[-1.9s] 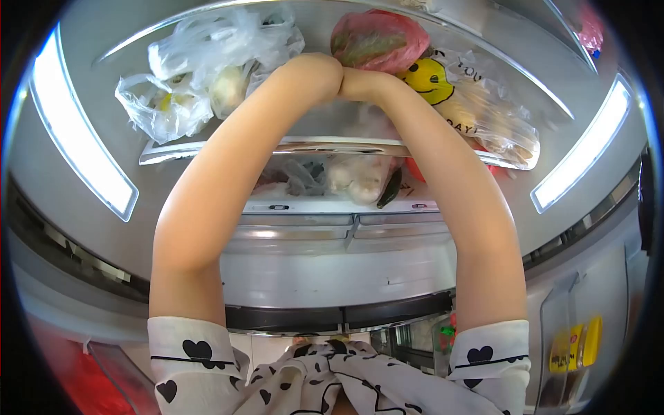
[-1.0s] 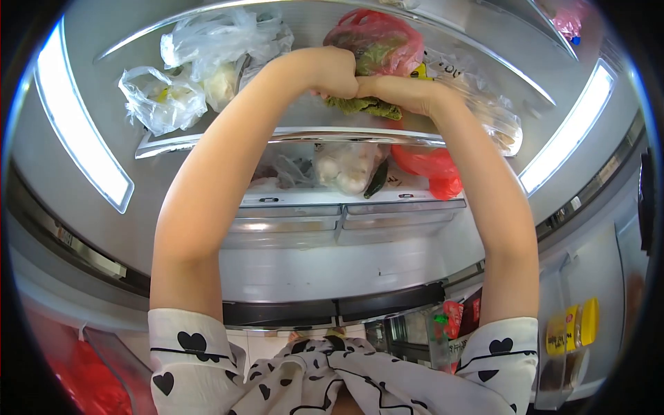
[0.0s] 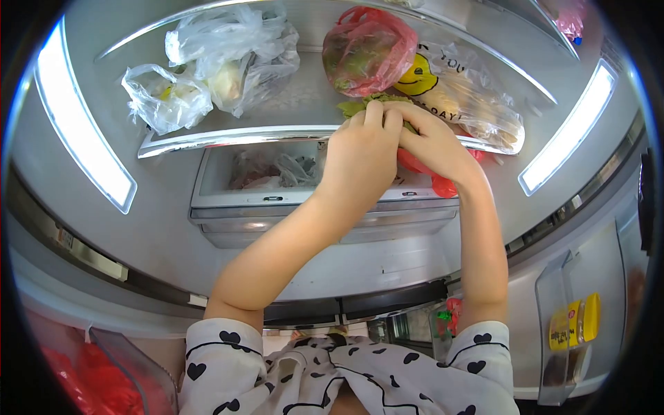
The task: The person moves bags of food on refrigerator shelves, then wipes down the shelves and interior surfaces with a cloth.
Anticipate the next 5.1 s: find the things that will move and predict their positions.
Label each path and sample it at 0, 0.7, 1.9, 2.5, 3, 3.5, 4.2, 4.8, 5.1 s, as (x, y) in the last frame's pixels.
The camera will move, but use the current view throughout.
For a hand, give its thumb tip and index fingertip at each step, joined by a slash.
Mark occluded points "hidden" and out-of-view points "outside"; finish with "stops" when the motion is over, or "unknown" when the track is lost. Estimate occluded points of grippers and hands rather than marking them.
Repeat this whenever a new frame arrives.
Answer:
green cleaning cloth: (371, 109) (312, 99) (370, 91) stops
pink plastic bag of green vegetables: (369, 51) (369, 51) (385, 57) (381, 58) (396, 57) (420, 58) (439, 65) (437, 60) (457, 71)
left hand: (390, 138)/(393, 120) (288, 107)/(292, 97) (390, 19)/(378, 20) (368, 9)/(363, 9) (384, 16)/(378, 10) outside (433, 49)/(425, 35) (428, 57)/(417, 28) (444, 87)/(433, 34)
right hand: (393, 128)/(384, 114) (302, 100)/(296, 100) (393, 16)/(398, 13) (373, 40)/(392, 23) (414, 25)/(415, 26) (463, 38)/(455, 34) (479, 40)/(469, 34) (442, 51)/(463, 41) (484, 62)/(491, 58)

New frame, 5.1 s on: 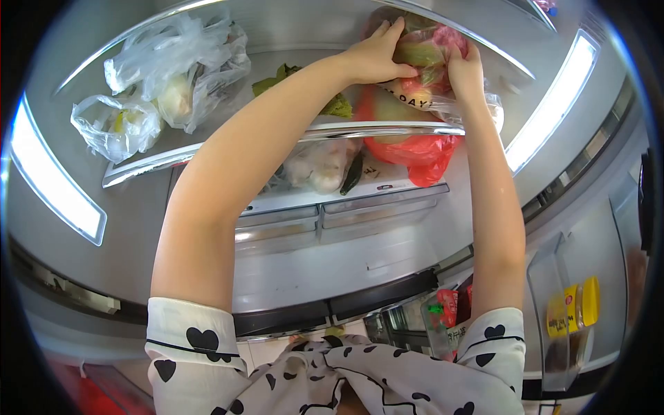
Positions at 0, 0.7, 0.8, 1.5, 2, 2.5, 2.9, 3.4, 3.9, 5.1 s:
green cleaning cloth: (311, 95) (311, 95) (311, 95) (304, 73) (309, 56) (304, 56) (277, 60) (307, 89) (258, 132) (246, 98)
left hand: (409, 72)/(393, 18) (377, 53)/(398, 38) (364, 48)/(380, 41) (287, 62)/(292, 60) (329, 46)/(328, 51) (321, 24)/(308, 35) (298, 25)/(280, 34) (366, 45)/(324, 75) (301, 79)/(273, 107) (250, 101)/(250, 109)
right hand: (452, 42)/(460, 37) (407, 57)/(421, 24) (379, 64)/(388, 28) (310, 89)/(315, 73) (297, 59)/(311, 51) (282, 57)/(291, 55) (258, 70)/(264, 68) (309, 86)/(301, 76) (260, 133)/(259, 125) (243, 132)/(246, 106)

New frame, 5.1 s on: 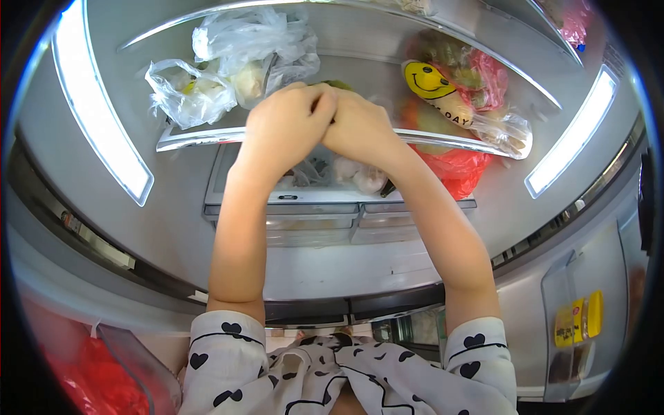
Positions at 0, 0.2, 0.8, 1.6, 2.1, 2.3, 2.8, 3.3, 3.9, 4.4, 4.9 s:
green cleaning cloth: (334, 91) (321, 101) (377, 129) (377, 129) (377, 129) (377, 129) (377, 129) (335, 104) (299, 74) (289, 69) (256, 70)
large translucent bag with cabbage: (256, 52) (256, 52) (246, 48) (300, 44) (362, 45) (380, 51) (395, 55) (384, 58) stops
left hand: (329, 95)/(324, 103) (311, 98)/(307, 105) (273, 85)/(248, 52) (331, 68)/(331, 41) (379, 65)/(388, 46) (398, 77)/(403, 61) (379, 74)/(387, 66) (307, 79)/(307, 76) (274, 73)/(274, 74) (267, 76)/(263, 80) (263, 58)/(261, 63)
right hand: (314, 122)/(315, 100) (314, 109)/(311, 68) (255, 55)/(292, 34) (339, 47)/(338, 41) (411, 57)/(408, 52) (431, 66)/(431, 66) (409, 107)/(421, 77) (301, 119)/(305, 116) (258, 102)/(273, 93) (259, 87)/(273, 68) (255, 70)/(261, 67)

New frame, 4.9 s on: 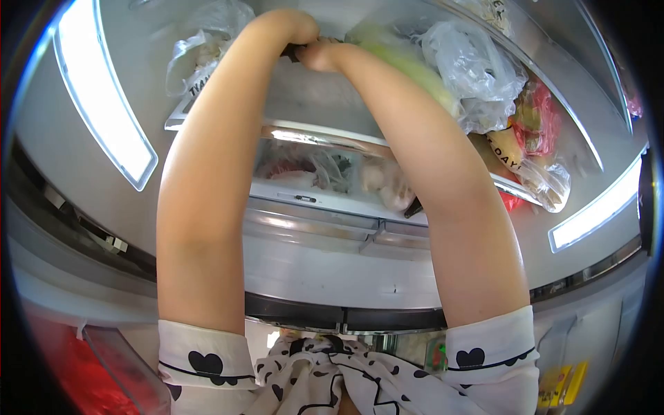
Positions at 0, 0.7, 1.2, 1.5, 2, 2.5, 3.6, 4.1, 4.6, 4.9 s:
green cleaning cloth: (296, 51) (291, 50) (288, 49) (302, 50) (304, 56) (312, 76) (213, 133) (212, 107) (268, 130) (341, 143)
left hand: (306, 39)/(301, 44) (301, 17)/(290, 24) (317, 5)/(296, 23) (331, 8)/(317, 27) (341, 12)/(326, 43) (364, 42)/(332, 59) (248, 56)/(229, 91) (189, 74)/(186, 104) (301, 129)/(278, 138) (386, 152)/(361, 155)
right hand: (293, 50)/(300, 48) (254, 44)/(250, 39) (274, 43)/(277, 43) (291, 48)/(297, 49) (293, 49)/(300, 53) (314, 41)/(296, 57) (227, 137)/(237, 102) (196, 141)/(193, 112) (275, 153)/(267, 130) (344, 165)/(344, 141)

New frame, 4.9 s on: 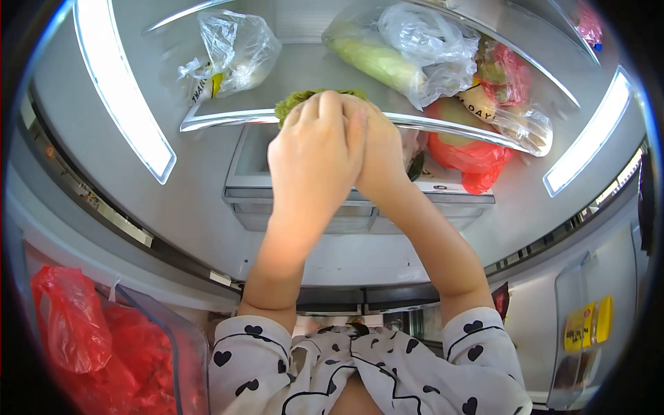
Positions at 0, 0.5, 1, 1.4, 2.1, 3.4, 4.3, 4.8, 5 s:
green cleaning cloth: (316, 102) (410, 112) (302, 100) (304, 101) (469, 120) (512, 127) (511, 18) (490, 33) (489, 30)
left hand: (356, 110)/(339, 117) (455, 143)/(444, 128) (280, 107)/(284, 111) (307, 113)/(303, 112) (490, 151)/(485, 138) (533, 130)/(518, 93) outside (489, 7)/(472, 4) outside
right hand: (329, 130)/(326, 112) (418, 141)/(420, 121) (291, 136)/(287, 115) (304, 136)/(301, 114) (465, 144)/(467, 130) (540, 129)/(523, 105) (533, 15)/(524, 10) (507, 16)/outside (505, 5)/(501, 3)

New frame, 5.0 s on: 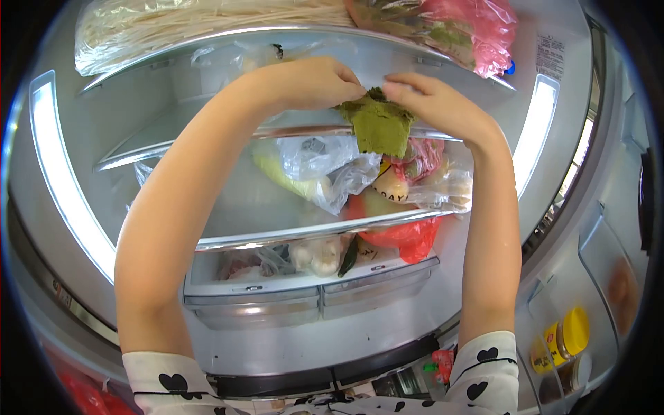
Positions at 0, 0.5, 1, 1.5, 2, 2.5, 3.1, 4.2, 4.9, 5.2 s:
green cleaning cloth: (378, 122) (361, 116) (324, 111) (282, 116) (351, 103) (308, 105) (325, 101) (351, 102) (361, 100) (382, 101)
clear food bag with crumpled yellow smiley: (259, 58) (281, 71) (252, 83) (225, 84) (201, 85) stops
left hand: (360, 92)/(353, 94) (313, 84)/(322, 86) (257, 86)/(266, 90) (227, 86)/(219, 92) (292, 98)/(290, 94) (322, 83)/(301, 90) (326, 86)/(312, 83) (356, 76)/(338, 84) (360, 78)/(340, 88) (363, 77)/(343, 87)
right hand: (386, 91)/(392, 81) (357, 113)/(360, 107) (321, 112)/(306, 107) (283, 115)/(269, 112) (342, 106)/(334, 108) (293, 107)/(300, 99) (305, 102)/(316, 90) (332, 100)/(340, 97) (348, 98)/(351, 96) (384, 101)/(369, 97)

